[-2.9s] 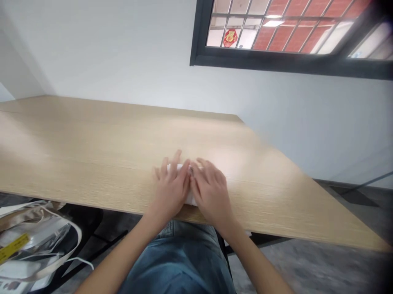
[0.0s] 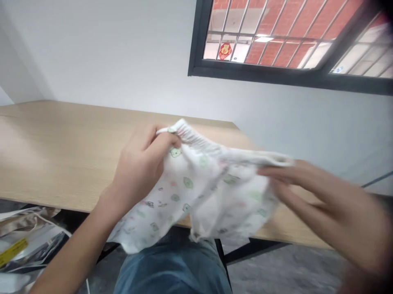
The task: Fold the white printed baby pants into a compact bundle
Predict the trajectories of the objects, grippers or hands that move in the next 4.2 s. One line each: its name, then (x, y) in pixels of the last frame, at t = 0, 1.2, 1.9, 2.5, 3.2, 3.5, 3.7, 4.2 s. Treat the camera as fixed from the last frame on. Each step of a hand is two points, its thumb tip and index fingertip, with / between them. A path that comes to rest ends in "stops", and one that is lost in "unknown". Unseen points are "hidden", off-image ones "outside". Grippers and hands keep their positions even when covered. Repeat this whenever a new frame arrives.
white printed baby pants: (200, 186) (187, 175) (187, 175) (189, 176) (157, 186) (159, 185) (184, 196) (185, 191)
left hand: (164, 143)/(176, 147) (162, 184)/(159, 174) (225, 200)/(220, 188) (245, 237)/(241, 235) (129, 213)/(132, 200) (136, 220)/(140, 210) (168, 210)/(171, 217) (189, 241)/(190, 211)

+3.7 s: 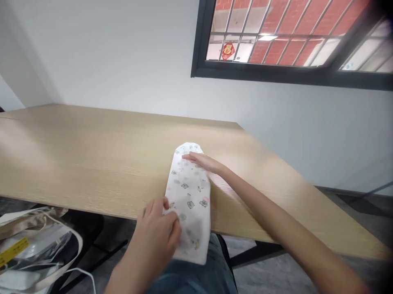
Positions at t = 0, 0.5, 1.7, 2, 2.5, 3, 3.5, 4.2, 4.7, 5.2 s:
white printed baby pants: (189, 198) (189, 193) (189, 193) (188, 194) (191, 195) (191, 195) (189, 210) (191, 193) (192, 194) (190, 190)
left hand: (173, 212)/(176, 219) (194, 244)/(194, 213) unknown
right hand: (188, 152)/(180, 157) (181, 155)/(178, 149) unknown

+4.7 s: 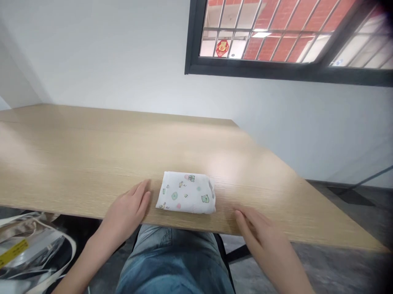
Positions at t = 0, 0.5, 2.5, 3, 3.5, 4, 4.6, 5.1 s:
white printed baby pants: (186, 193) (184, 189) (203, 183) (188, 188) (183, 182) stops
left hand: (149, 192)/(150, 180) (172, 187)/(170, 190) (163, 142)/(180, 147) (163, 160)/(166, 156) (164, 160)/(168, 156) (148, 238)/(150, 214) (272, 238)/(247, 203) (263, 235)/(256, 219)
right hand: (234, 215)/(228, 213) (199, 199)/(192, 194) (259, 163)/(242, 160) (202, 161)/(198, 156) (189, 155)/(180, 151) (170, 149)/(166, 149) (199, 166)/(192, 160) (209, 157)/(206, 156)

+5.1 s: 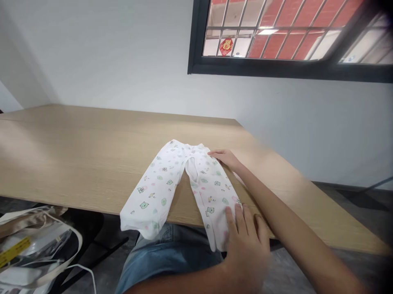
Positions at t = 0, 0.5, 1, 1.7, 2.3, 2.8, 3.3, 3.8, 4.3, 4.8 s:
white printed baby pants: (186, 180) (162, 174) (178, 190) (191, 192) (190, 191) (187, 218) (191, 185) (190, 191) (188, 189) (190, 201)
left hand: (263, 233)/(257, 217) (154, 211)/(176, 199) (158, 210)/(166, 206) (183, 240)/(193, 216) (166, 217)/(185, 217) (166, 235)/(163, 245) (179, 159)/(179, 158) (203, 158)/(207, 158) (181, 201)/(187, 186) (169, 198)/(169, 212)
right hand: (211, 156)/(208, 155) (184, 134)/(178, 134) (181, 159)/(172, 153) (181, 151)/(177, 147) (210, 233)/(192, 217) (217, 249)/(204, 220) (204, 164)/(197, 159) (184, 245)/(171, 227) (199, 214)/(194, 194) (210, 213)/(206, 208)

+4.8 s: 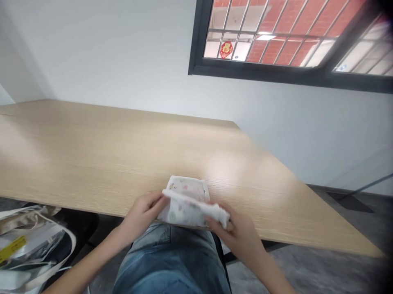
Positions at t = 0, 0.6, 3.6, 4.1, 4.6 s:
white printed baby pants: (189, 203) (188, 194) hidden (307, 252) (202, 197)
left hand: (168, 199)/(168, 213) (175, 196)/(176, 180) unknown
right hand: (209, 215)/(206, 210) (205, 194)/(202, 181) unknown

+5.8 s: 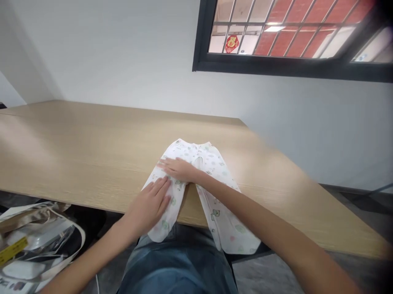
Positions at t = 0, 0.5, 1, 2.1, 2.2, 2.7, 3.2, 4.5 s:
white printed baby pants: (196, 180) (196, 180) (196, 180) (173, 191) (167, 192) (185, 192) (190, 192) (186, 220)
left hand: (169, 198)/(172, 185) (185, 203)/(188, 195) (268, 266)/(251, 218) (157, 218)/(162, 208) (139, 215)/(146, 207) (162, 219)/(170, 212) (189, 208)/(190, 189) (166, 236)/(163, 238)
right hand: (164, 167)/(157, 166) (197, 153)/(191, 151) (206, 156)/(197, 152) (191, 139)/(188, 137) (179, 140)/(176, 139) (182, 148)/(177, 148) (177, 157)/(172, 155) (194, 276)/(182, 241)

